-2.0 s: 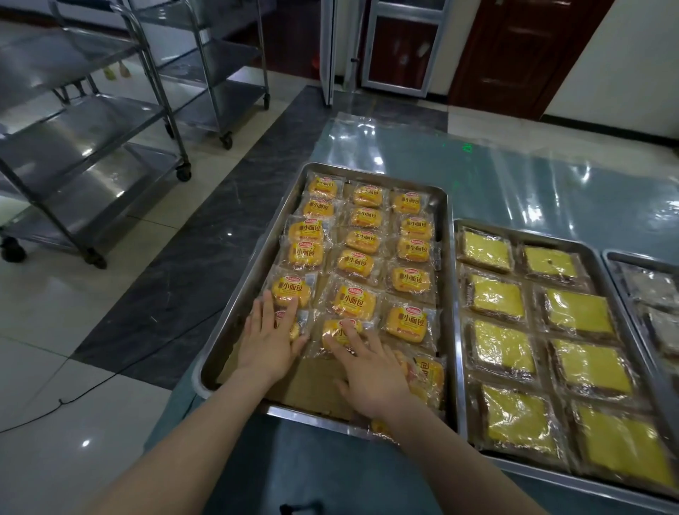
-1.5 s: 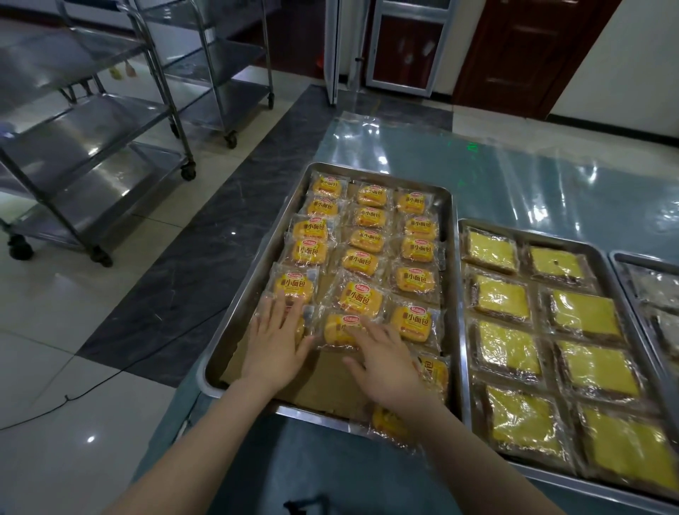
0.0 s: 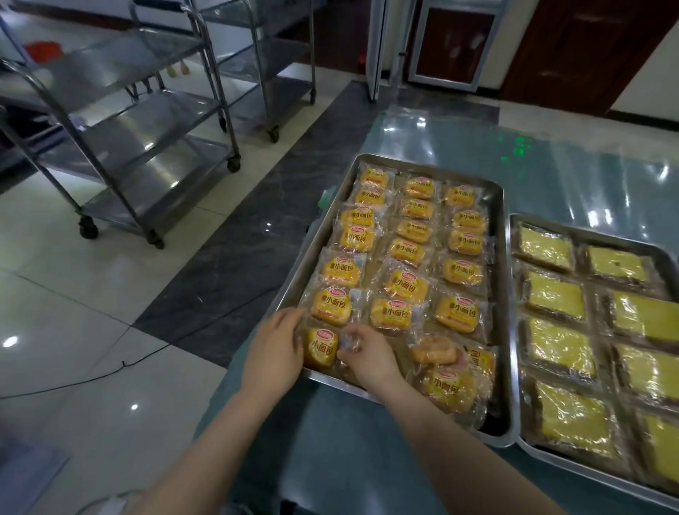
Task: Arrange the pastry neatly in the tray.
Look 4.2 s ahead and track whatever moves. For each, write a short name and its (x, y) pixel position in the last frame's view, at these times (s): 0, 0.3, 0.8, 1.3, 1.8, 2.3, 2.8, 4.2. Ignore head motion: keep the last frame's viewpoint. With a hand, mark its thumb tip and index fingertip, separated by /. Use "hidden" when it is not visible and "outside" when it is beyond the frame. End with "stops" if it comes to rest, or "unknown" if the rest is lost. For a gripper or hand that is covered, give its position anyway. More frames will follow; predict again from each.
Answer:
wrapped yellow bun: (321, 345) (328, 341) (323, 339) (304, 340) stops
wrapped yellow bun: (435, 350) (446, 352) (429, 354) (385, 359) (384, 339) (409, 318) (374, 359) hidden
wrapped yellow bun: (477, 363) (477, 363) (477, 363) (477, 363) (477, 363) (477, 363) (477, 363) (457, 351)
left hand: (299, 333)/(305, 304) (334, 341)/(332, 310) (329, 339)/(326, 307) (378, 329)/(375, 330) (357, 321)/(352, 333) (329, 325)/(339, 308) (353, 325)/(355, 288) (411, 360)/(414, 314)
right hand: (339, 355)/(339, 330) (390, 351)/(389, 330) (415, 359)/(423, 340) (406, 323)/(385, 341) (412, 329)/(399, 330) (418, 320)/(416, 302) (367, 336)/(377, 298) (462, 344)/(484, 320)

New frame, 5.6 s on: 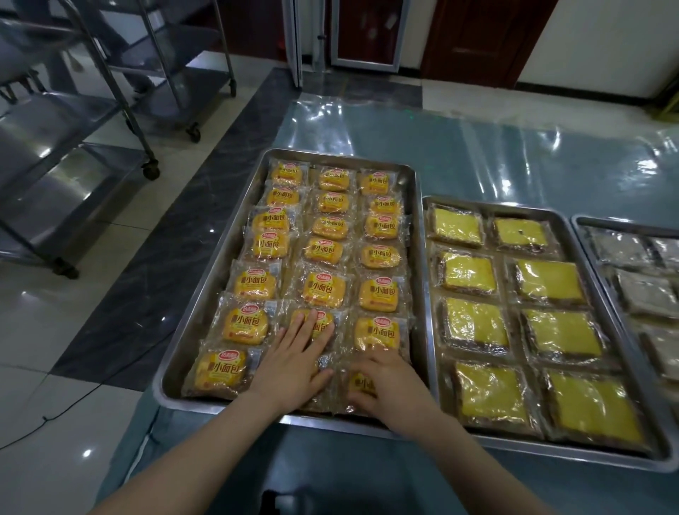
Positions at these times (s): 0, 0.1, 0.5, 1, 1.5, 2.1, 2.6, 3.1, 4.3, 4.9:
left hand: (333, 366)/(331, 318) (333, 366)/(331, 319) (333, 361)/(332, 319) (335, 363)/(327, 313) (342, 343)/(336, 298) (345, 355)/(330, 303) (348, 305)/(344, 270) (345, 314)/(330, 272) (341, 278)/(338, 244) (352, 289)/(343, 256)
right hand: (347, 389)/(342, 363) (348, 391)/(342, 359) (343, 373)/(377, 315) (332, 388)/(368, 316) (353, 333)/(366, 293) (356, 318)/(367, 282) (352, 312)/(359, 278) (354, 317)/(363, 280) (349, 265)/(356, 238) (344, 280)/(356, 246)

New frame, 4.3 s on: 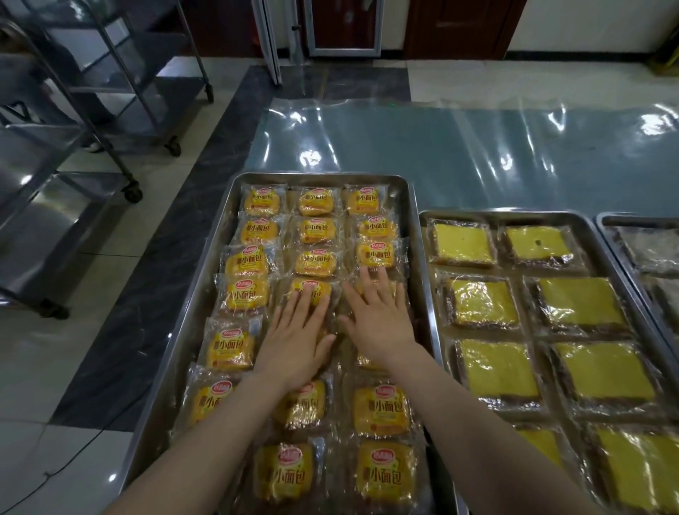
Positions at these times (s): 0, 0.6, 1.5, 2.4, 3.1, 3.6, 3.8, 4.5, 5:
left hand: (332, 331)/(324, 289) (346, 343)/(333, 299) (348, 285)/(339, 244) (333, 229)/(327, 199) (341, 235)/(341, 201) (343, 230)/(322, 191) (344, 228)/(322, 188) (343, 233)/(328, 194) (338, 232)/(322, 198)
right hand: (341, 311)/(346, 275) (337, 329)/(347, 284) (347, 276)/(348, 247) (356, 216)/(354, 196) (352, 220)/(353, 191) (341, 211)/(345, 187) (332, 208)/(329, 186) (357, 213)/(364, 190) (365, 228)/(374, 201)

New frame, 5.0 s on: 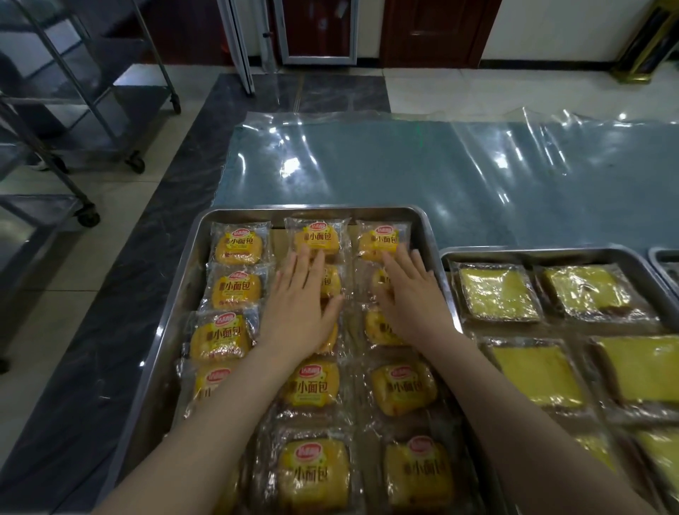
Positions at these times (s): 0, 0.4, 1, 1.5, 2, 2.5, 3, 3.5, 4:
left hand: (342, 291)/(319, 245) (355, 332)/(328, 278) (270, 456)/(239, 383) outside outside outside outside outside outside
right hand: (375, 281)/(384, 244) (366, 318)/(378, 276) (368, 434)/(387, 370) outside/(323, 435) outside/(207, 484) outside/(202, 466) (200, 424)/(194, 376) (198, 380)/(209, 336) (191, 387)/(208, 340)

